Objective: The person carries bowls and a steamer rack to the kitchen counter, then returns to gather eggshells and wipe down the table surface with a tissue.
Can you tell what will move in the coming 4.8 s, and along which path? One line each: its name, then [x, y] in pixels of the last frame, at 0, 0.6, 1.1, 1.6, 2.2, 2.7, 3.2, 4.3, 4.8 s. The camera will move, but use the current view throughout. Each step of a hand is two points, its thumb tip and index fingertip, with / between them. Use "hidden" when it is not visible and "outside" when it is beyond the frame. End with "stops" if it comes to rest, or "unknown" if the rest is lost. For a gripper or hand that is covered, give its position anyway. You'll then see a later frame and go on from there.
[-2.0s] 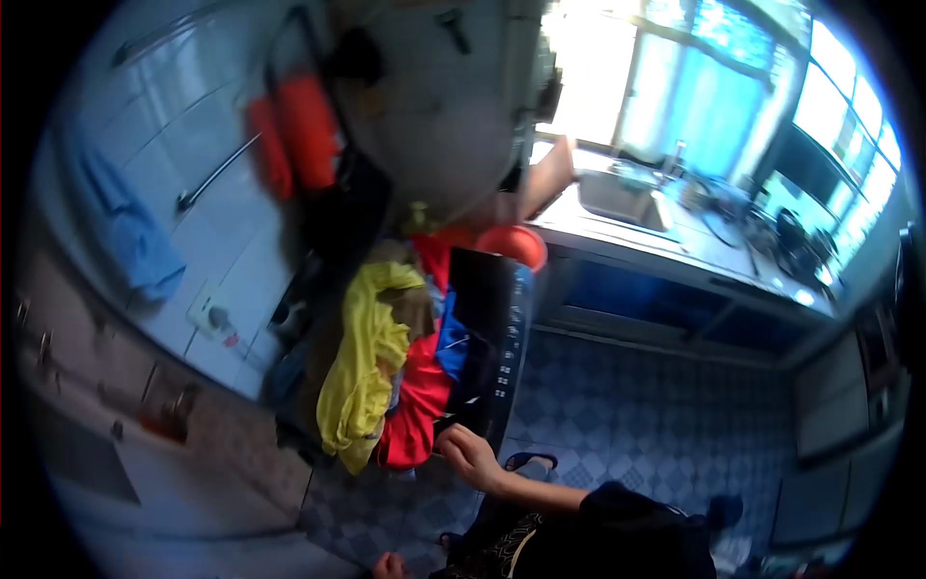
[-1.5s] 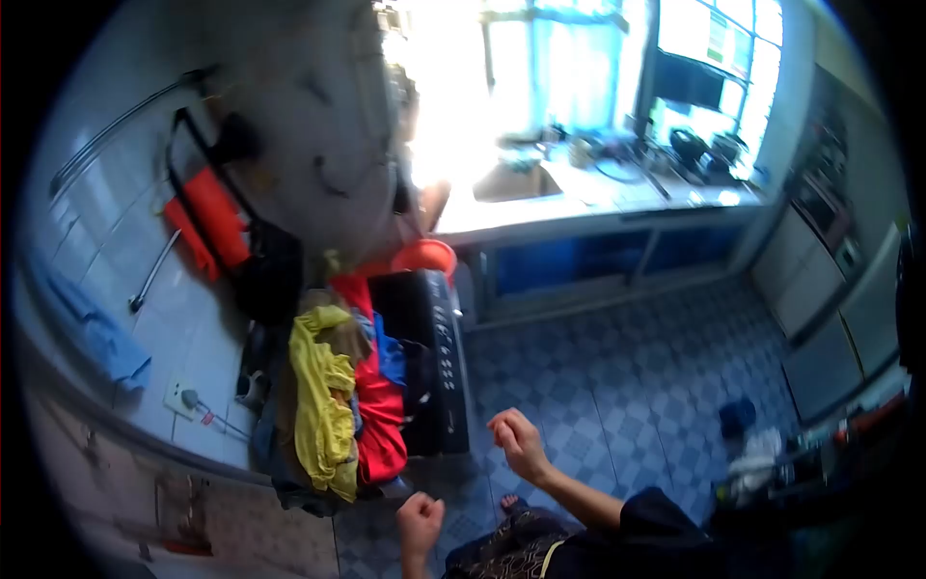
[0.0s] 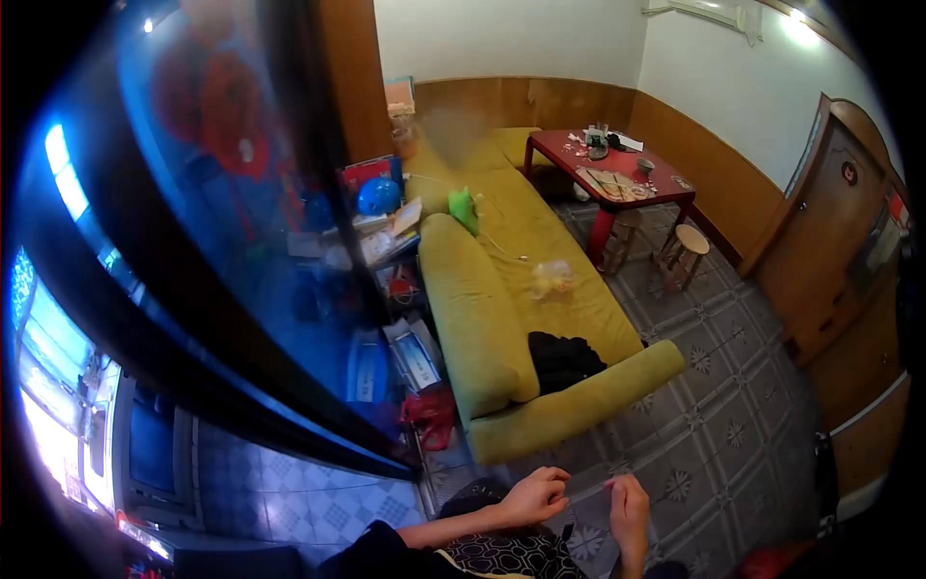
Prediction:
dark oval plate: [598, 153] [598, 153] [598, 153] [598, 153] [598, 153] [598, 153] [598, 153] [612, 147] [645, 132]
left hand: [563, 499]/[549, 498] [714, 354]/[714, 350] [721, 284]/[718, 279] [720, 243]/[717, 242] [698, 174]/[696, 172] [664, 157]/[660, 159] [658, 153]/[654, 154] [643, 150]/[635, 147] [622, 155]/[613, 157]
right hand: [618, 483]/[610, 487] [753, 334]/[756, 321] [769, 279]/[769, 270] [759, 238]/[757, 229] [713, 184]/[709, 179] [653, 135]/[650, 133] [614, 131]/[612, 129] [614, 151]/[610, 150] [643, 138]/[641, 141]

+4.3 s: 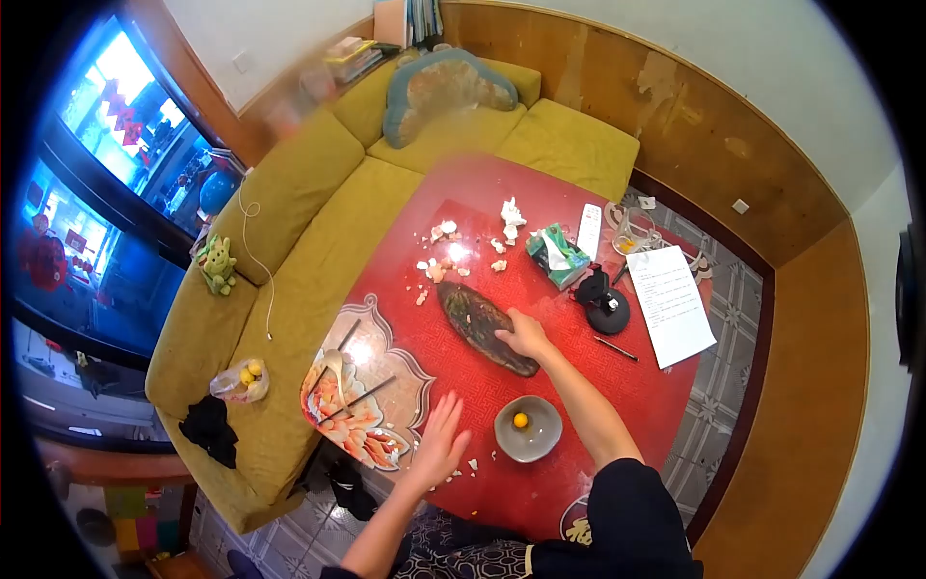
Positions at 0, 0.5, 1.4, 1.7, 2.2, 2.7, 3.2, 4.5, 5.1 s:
dark oval plate: [485, 327] [568, 401] [666, 364] [624, 417] stops
black stand with round base: [602, 303] [602, 303] [602, 303] [602, 303] [597, 293] [677, 300] [676, 312] stops
green tissue pack: [558, 256] [558, 256] [558, 256] [558, 256] [558, 256] [558, 256] [555, 252] [620, 310] [620, 310]
white remote control: [589, 230] [589, 230] [589, 230] [589, 230] [589, 230] [589, 230] [589, 230] [594, 221] [654, 269]
left hand: [468, 436]/[461, 404] [483, 367]/[470, 345] [465, 448]/[462, 437] [486, 453]/[484, 438] [482, 461]/[480, 446] [486, 458]/[482, 443] [488, 458]/[485, 443] [493, 456]/[485, 436] [502, 449]/[487, 428]
right hand: [498, 337]/[509, 320] [593, 398]/[586, 392] [673, 384]/[674, 373] [650, 430]/[656, 418] [606, 305]/[615, 294] [681, 312]/[687, 305] [567, 276]/[588, 253] [594, 245]/[615, 240] [636, 281]/[663, 274]

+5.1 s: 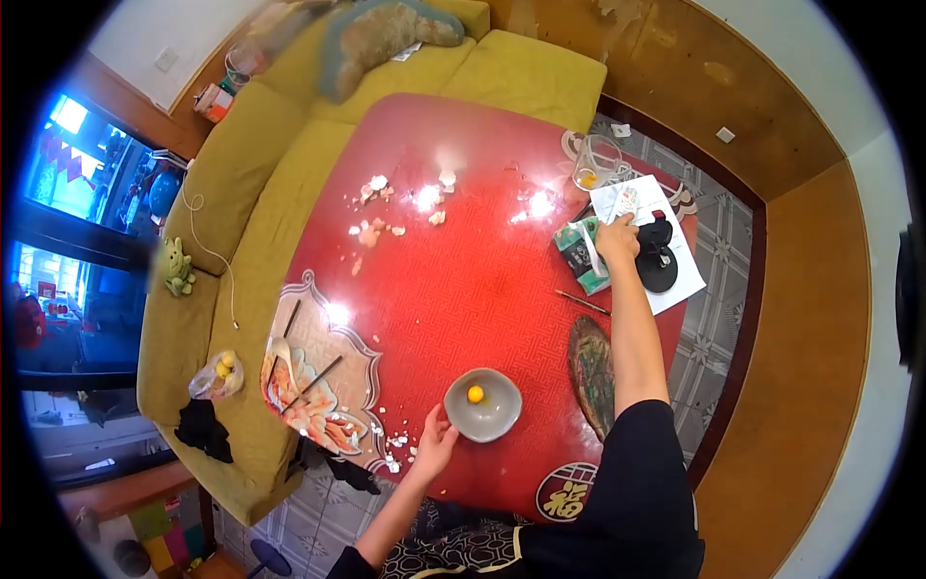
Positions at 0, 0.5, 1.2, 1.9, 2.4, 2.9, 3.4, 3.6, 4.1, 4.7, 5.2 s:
gray bowl with egg yolk: [483, 404] [465, 422] [321, 519] [277, 499] [288, 508] [338, 505] [362, 479] [367, 479] [362, 476] [354, 467] [313, 492]
pale spoon: [284, 355] [284, 355] [281, 353] [247, 362] [226, 422] [326, 490] hidden hidden hidden hidden [386, 444]
dark chopstick: [311, 385] [311, 385] [311, 385] [259, 362] hidden hidden hidden hidden hidden hidden [400, 431]
dark chopstick: [285, 333] [285, 333] [285, 333] hidden hidden hidden hidden hidden hidden hidden [403, 433]
left hand: [457, 429]/[441, 405] [449, 440]/[443, 408] [323, 534]/[310, 511] [281, 514]/[273, 493] [288, 524]/[288, 507] [331, 518]/[331, 503] [357, 491]/[356, 484] [361, 487]/[365, 485] [355, 488]/[359, 484] [348, 477]/[349, 472] [308, 507]/[307, 492]
right hand: [604, 221]/[637, 212] [536, 365]/[538, 352] [289, 373]/[297, 371] [262, 361]/[262, 353] [241, 426]/[239, 422] [344, 492]/[347, 488] [391, 367]/[400, 367] [377, 374]/[380, 362] [382, 388]/[382, 371] [394, 377]/[401, 366] [394, 452]/[400, 454]

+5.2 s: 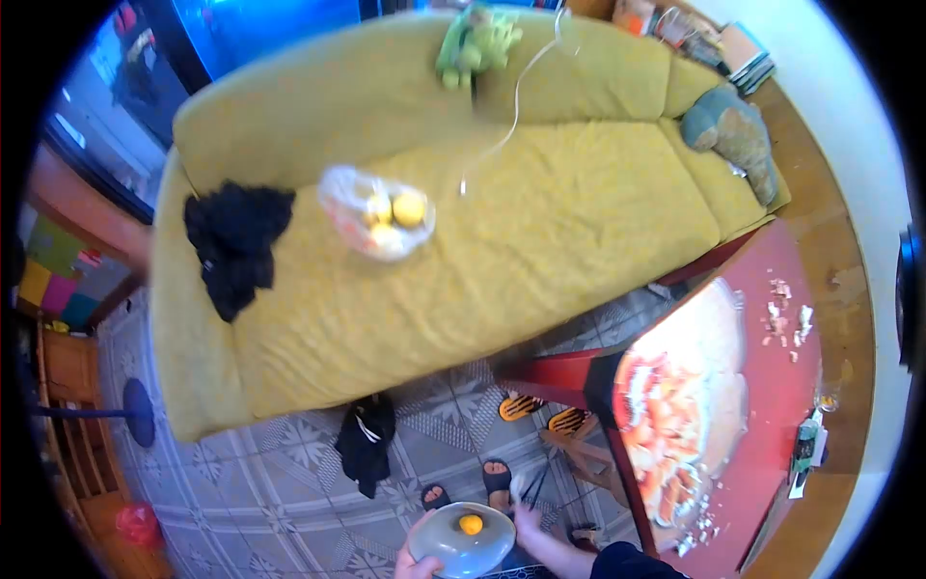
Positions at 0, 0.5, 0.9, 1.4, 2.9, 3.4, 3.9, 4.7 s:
gray bowl with egg yolk: [462, 540] outside hidden outside [792, 531] [757, 512] [723, 493] [730, 499]
pale spoon: [518, 489] [513, 544] outside outside [816, 499] [772, 487] [727, 471] [732, 479]
dark chopstick: [537, 482] outside outside outside hidden hidden hidden [716, 511]
dark chopstick: [531, 483] [526, 522] [516, 574] outside hidden hidden hidden hidden
crumpled white tissue: [805, 318] [805, 318] [805, 318] [805, 318] [805, 318] [806, 332] [808, 344] [811, 365]
right hand: [517, 503]/[518, 507] outside outside outside [823, 408]/[822, 402] unknown

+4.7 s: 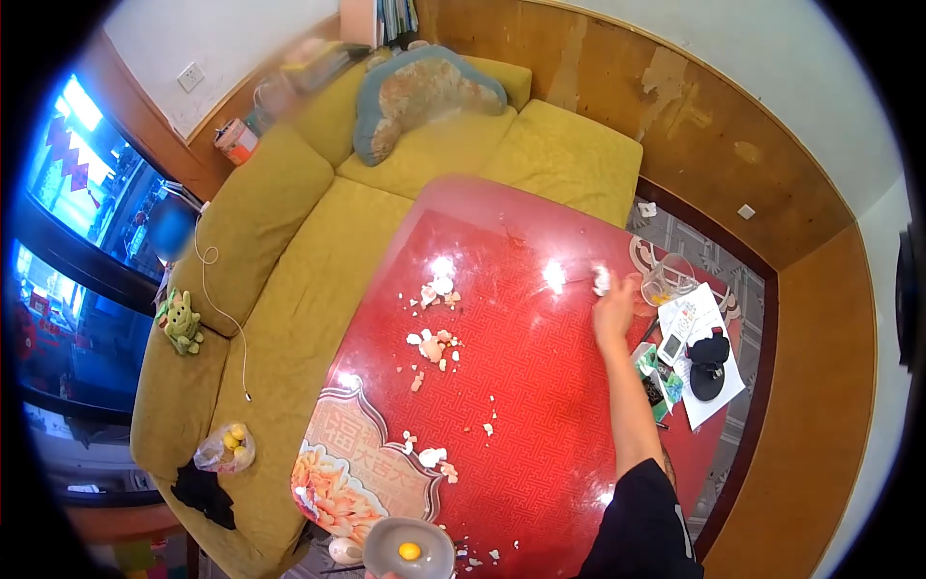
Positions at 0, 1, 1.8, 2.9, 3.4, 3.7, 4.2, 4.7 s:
gray bowl with egg yolk: [409, 551] [411, 546] [421, 534] [400, 531] [402, 536] [404, 539] [406, 545] [405, 552]
crumpled white tissue: [600, 279] [537, 307] [589, 254] [513, 233] [484, 264] [463, 287] [432, 320] [438, 359]
broken eggshell pieces: [434, 329] [434, 329] [434, 329] [434, 329] [434, 329] [434, 329] [429, 345] [437, 462]
left hand: [395, 575]/[394, 561] [400, 572]/[395, 558] [410, 566]/[401, 547] [392, 554]/[388, 542] unknown
right hand: [606, 297]/[607, 278] [548, 308]/[549, 306] [587, 266]/[585, 266] [518, 233]/[518, 230] unknown

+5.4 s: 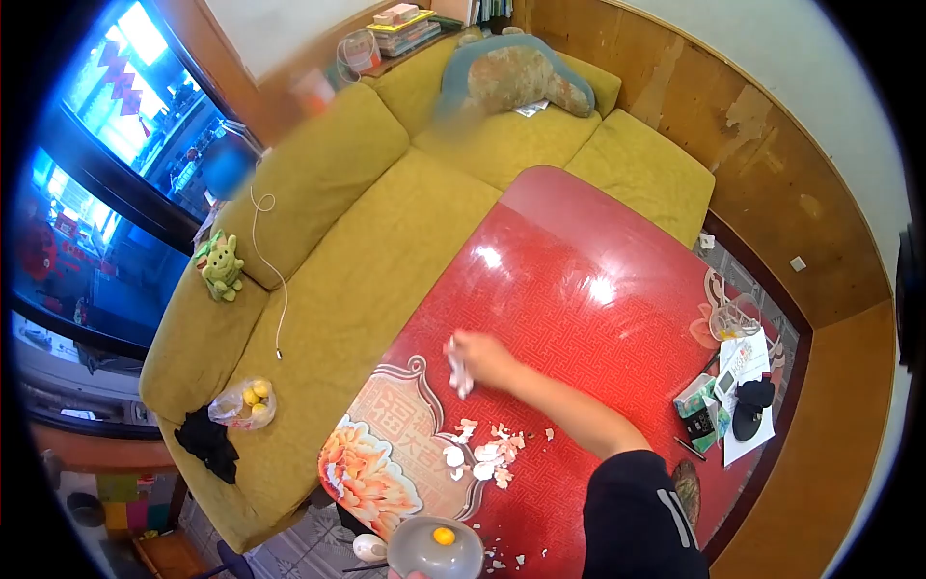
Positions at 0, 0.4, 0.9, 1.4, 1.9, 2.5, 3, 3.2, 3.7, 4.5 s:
gray bowl with egg yolk: [435, 551] [426, 563] outside outside outside outside [461, 575] [458, 575] [452, 572] [448, 568]
pale spoon: [370, 547] [360, 559] [349, 578] outside outside [428, 567] [419, 564] [415, 565] [411, 569] [406, 564]
dark chopstick: [363, 567] [357, 578] outside outside outside [421, 575] [414, 574] [410, 574] hidden hidden
crumpled white tissue: [459, 369] [515, 338] [464, 424] [573, 371] [565, 502] outside [583, 537] [528, 549] outside [462, 571]
left hand: [419, 573]/[411, 554] outside/[407, 563] outside/[390, 575] outside outside outside/[454, 564] outside/[451, 567] outside/[448, 567] outside/[446, 568] outside/[439, 562]
right hand: [455, 357]/[455, 355] [533, 340]/[524, 341] [473, 430]/[468, 426] [579, 392]/[575, 372] [573, 517]/[570, 503] outside [584, 545]/[590, 534] [532, 561]/[533, 548] outside [474, 576]/[465, 566]

